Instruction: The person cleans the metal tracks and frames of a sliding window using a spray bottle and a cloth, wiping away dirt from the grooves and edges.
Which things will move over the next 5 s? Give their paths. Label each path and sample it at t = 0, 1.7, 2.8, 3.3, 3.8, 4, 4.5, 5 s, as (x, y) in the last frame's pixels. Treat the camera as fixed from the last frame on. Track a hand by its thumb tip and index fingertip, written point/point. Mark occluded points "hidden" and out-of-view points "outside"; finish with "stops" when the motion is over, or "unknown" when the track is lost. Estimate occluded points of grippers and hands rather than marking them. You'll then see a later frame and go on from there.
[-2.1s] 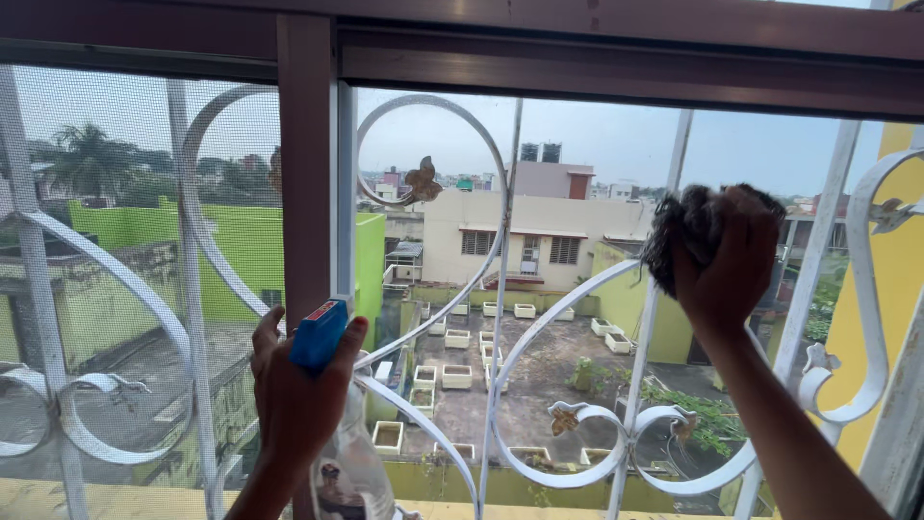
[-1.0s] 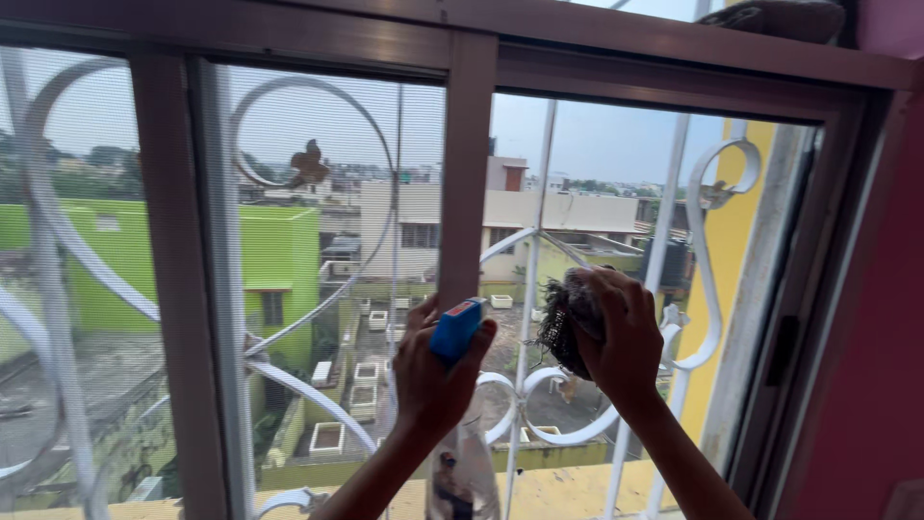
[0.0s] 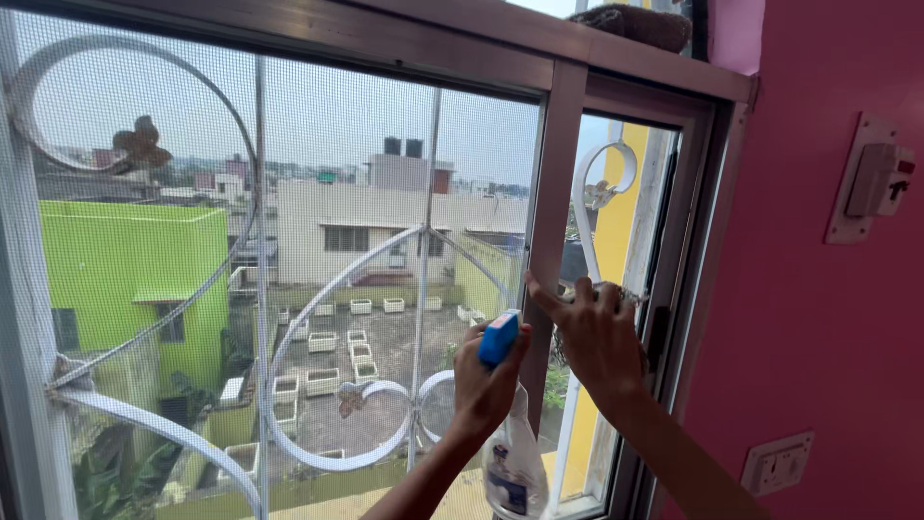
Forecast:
clear spray bottle with blue nozzle: (508, 422) outside outside outside outside outside outside outside
dark grey frayed cloth: (595, 311) (430, 323) (304, 324) (277, 339) (266, 341) (291, 317) (303, 328) (249, 320)
sliding mesh screen panel: (274, 296) (373, 310) hidden hidden hidden hidden hidden hidden
sliding glass window panel with black latch: (225, 290) (225, 290) (225, 290) (225, 290) (225, 290) (223, 335) (273, 329) (341, 314)
left hand: (527, 334)/(516, 362) (17, 506)/outside outside outside outside outside (33, 490)/(28, 491) (150, 506)/(160, 494)
right hand: (577, 310)/(535, 270) (405, 326)/(418, 285) (295, 323)/(305, 291) (273, 338)/(283, 310) (261, 332)/(275, 311) (290, 314)/(303, 294) (300, 322)/(317, 303) (243, 315)/(258, 282)

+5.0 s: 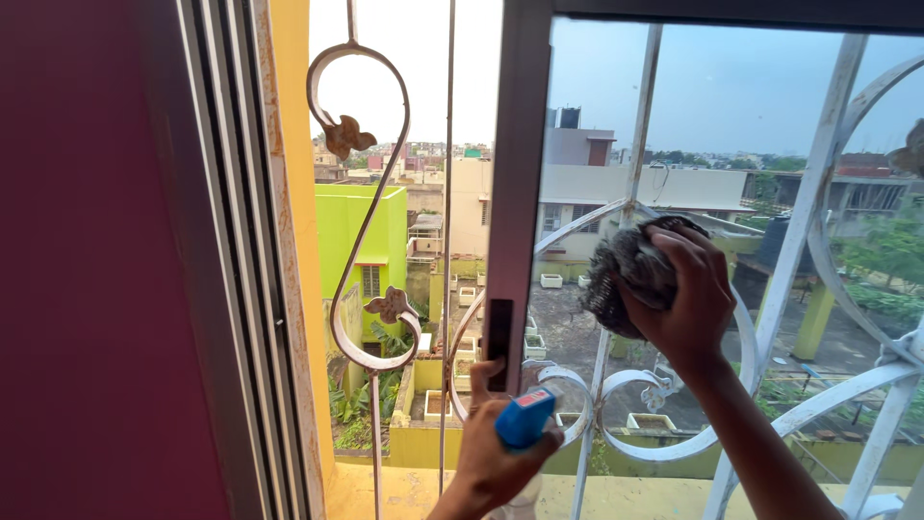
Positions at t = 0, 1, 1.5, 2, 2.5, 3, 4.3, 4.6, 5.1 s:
clear spray bottle with blue nozzle: (520, 469) (558, 278) (546, 205) (489, 237) (514, 272) (521, 279) (528, 248) (553, 252) (564, 251)
dark grey frayed cloth: (640, 274) (659, 257) (622, 135) (597, 21) (592, 55) (592, 101) (656, 114) (653, 164) (624, 177)
sliding glass window panel with black latch: (729, 274) (767, 158) stops
left hand: (560, 434)/(552, 425) (596, 166)/(587, 189) (589, 85)/(566, 122) (526, 143)/(503, 158) (541, 212)/(535, 222) (541, 219)/(544, 226) (547, 186)/(544, 193) (588, 170)/(572, 194) (598, 163)/(578, 187)
right hand: (622, 270)/(663, 236) (657, 275)/(668, 219) (609, 138)/(622, 79) (599, 23)/outside (586, 55)/outside (593, 101)/(602, 45) (648, 115)/(659, 68) (648, 170)/(657, 121) (609, 173)/(625, 132)

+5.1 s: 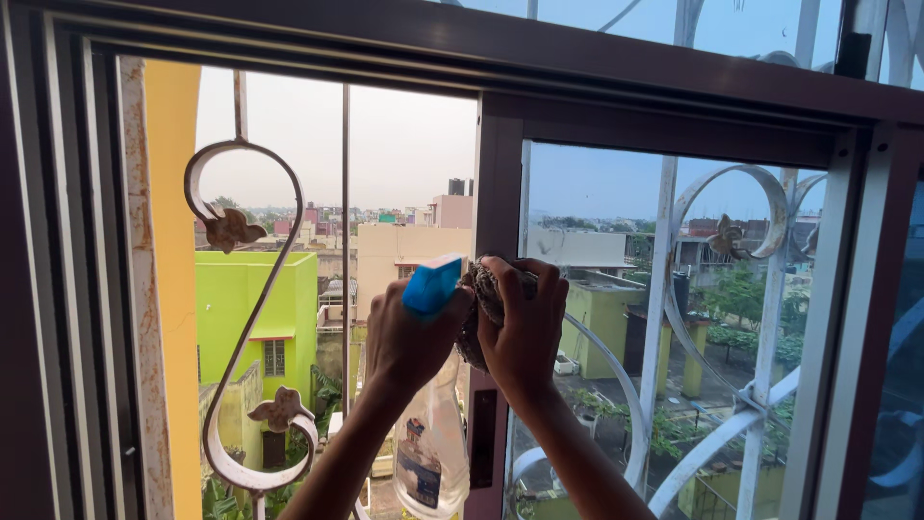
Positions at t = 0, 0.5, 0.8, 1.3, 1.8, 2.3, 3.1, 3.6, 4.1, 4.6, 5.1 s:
clear spray bottle with blue nozzle: (432, 397) (422, 390) (402, 396) (401, 398) (399, 386) (397, 388) (391, 403) (378, 430) (377, 473) (381, 511) outside
dark grey frayed cloth: (494, 306) (484, 175) (466, 172) (475, 261) (500, 171) (449, 252) (434, 237) (449, 374) (463, 424) (459, 395) (431, 359)
left hand: (464, 292)/(446, 316) (459, 315)/(442, 337) (424, 327)/(429, 333) (426, 329)/(419, 347) (430, 331)/(419, 353) (427, 331)/(416, 349) (425, 334)/(413, 346) (409, 353)/(396, 342) (433, 374)/(409, 404) (419, 413)/(400, 432) (374, 513)/outside
right hand: (479, 299)/(490, 259) (484, 174)/(490, 121) (472, 169)/(469, 115) (487, 254)/(483, 208) (497, 174)/(508, 120) (453, 248)/(446, 197) (432, 227)/(431, 189) (451, 386)/(434, 346) (465, 446)/(446, 413) (460, 399)/(447, 352) (425, 350)/(433, 320)

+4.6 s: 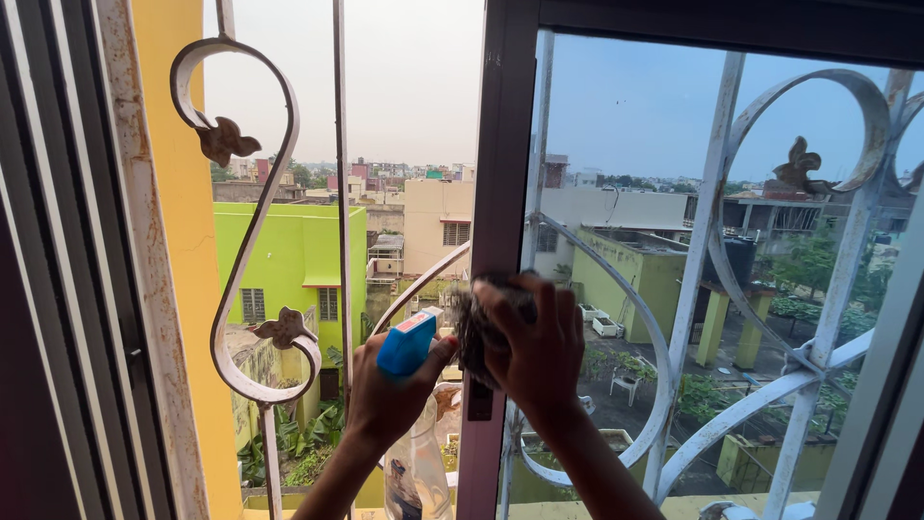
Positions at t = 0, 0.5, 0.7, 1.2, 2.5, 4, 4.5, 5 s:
clear spray bottle with blue nozzle: (413, 430) (376, 511) outside outside outside outside outside outside
dark grey frayed cloth: (494, 326) (466, 286) (437, 318) (384, 413) (376, 350) (358, 410) (348, 427) outside
left hand: (453, 342)/(434, 359) (407, 433)/(400, 443) (387, 459)/(381, 467) (374, 505)/(365, 506) (352, 499)/(344, 516) outside outside outside
right hand: (495, 331)/(483, 282) (460, 277)/(469, 245) (434, 310)/(441, 279) (385, 413)/(388, 375) (389, 352)/(384, 313) (364, 408)/(363, 364) (335, 418)/(345, 391) outside/(349, 509)

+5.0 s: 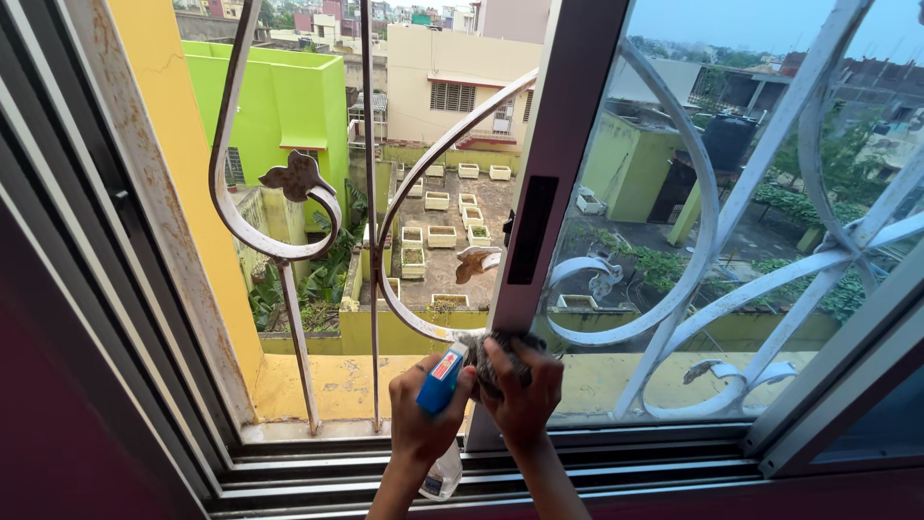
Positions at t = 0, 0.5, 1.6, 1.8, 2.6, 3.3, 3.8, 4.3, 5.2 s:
clear spray bottle with blue nozzle: (440, 426) (447, 415) (433, 401) (434, 399) (436, 404) (438, 404) (439, 400) (439, 397) (444, 420)
dark grey frayed cloth: (502, 364) (507, 357) (491, 393) (488, 393) (499, 342) (508, 307) (529, 279) (521, 296) (494, 408)
left hand: (474, 365)/(460, 374) (478, 351)/(466, 365) (463, 361)/(455, 363) (464, 348)/(456, 350) (467, 345)/(460, 347) (471, 345)/(461, 351) (470, 344)/(461, 345) (471, 345)/(463, 346) (470, 363)/(460, 371)
right hand: (473, 368)/(490, 343) (487, 361)/(498, 332) (463, 401)/(478, 375) (475, 403)/(480, 370) (473, 342)/(496, 320) (501, 314)/(520, 284) (495, 284)/(517, 264) (487, 295)/(508, 282) (470, 417)/(471, 401)

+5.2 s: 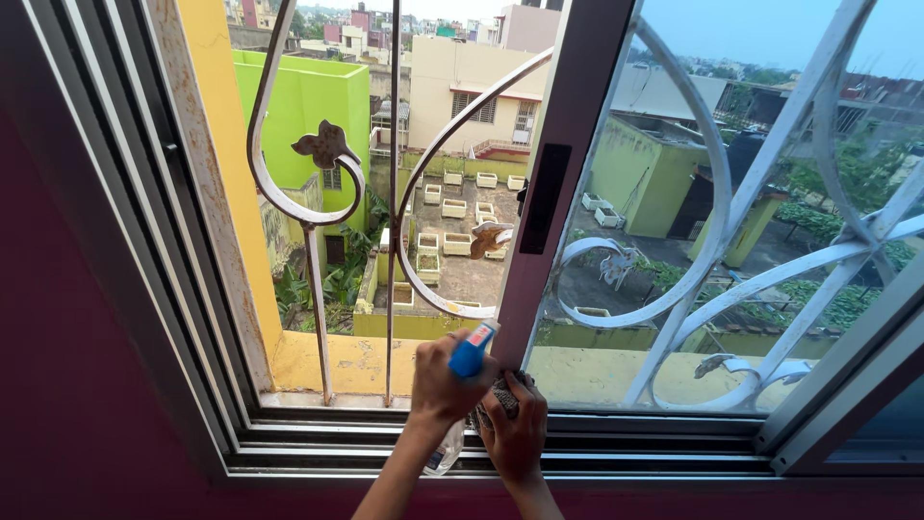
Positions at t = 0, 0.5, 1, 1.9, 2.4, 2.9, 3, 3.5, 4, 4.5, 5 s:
clear spray bottle with blue nozzle: (456, 404) (430, 392) (434, 386) (446, 397) (504, 384) (495, 382) (492, 380) (512, 378) (502, 381) (481, 386) (463, 468)
dark grey frayed cloth: (505, 399) (521, 287) (508, 366) (501, 426) (582, 411) (616, 257) (585, 258) (571, 348) (540, 404) (590, 407) (597, 401)
left hand: (483, 351)/(473, 359) (452, 344)/(448, 343) (454, 342)/(451, 335) (467, 353)/(464, 343) (563, 355)/(536, 356) (559, 355)/(531, 356) (556, 351)/(527, 351) (545, 336)/(529, 342) (527, 339)/(516, 347) (515, 344)/(502, 342) (510, 409)/(491, 418)
right hand: (482, 407)/(483, 390) (493, 280)/(510, 264) (480, 371)/(485, 357) (488, 435)/(487, 412) (568, 400)/(584, 381) (591, 257)/(613, 235) (574, 257)/(593, 230) (545, 355)/(552, 330) (538, 417)/(520, 395) (592, 420)/(576, 391) (590, 415)/(586, 382)

